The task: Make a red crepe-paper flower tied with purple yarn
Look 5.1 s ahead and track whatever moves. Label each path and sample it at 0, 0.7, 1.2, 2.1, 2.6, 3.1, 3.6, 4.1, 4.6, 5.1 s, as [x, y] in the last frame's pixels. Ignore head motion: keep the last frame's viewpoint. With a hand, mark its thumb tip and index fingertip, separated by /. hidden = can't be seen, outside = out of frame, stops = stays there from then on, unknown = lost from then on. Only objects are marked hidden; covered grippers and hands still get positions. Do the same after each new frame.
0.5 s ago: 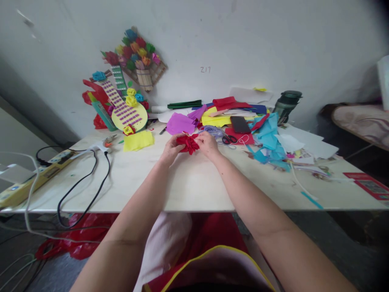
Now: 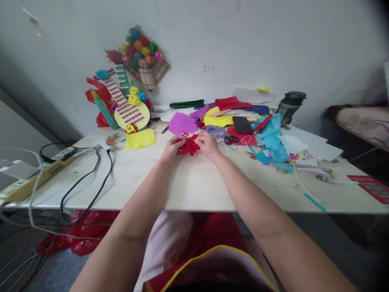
left hand: [186, 140]/[185, 139] [182, 147]/[185, 141] [186, 142]/[183, 147] [187, 145]/[184, 145] [188, 143]/[185, 149] [187, 144]/[186, 148] [188, 146]/[187, 146] [186, 145]/[186, 146] stops

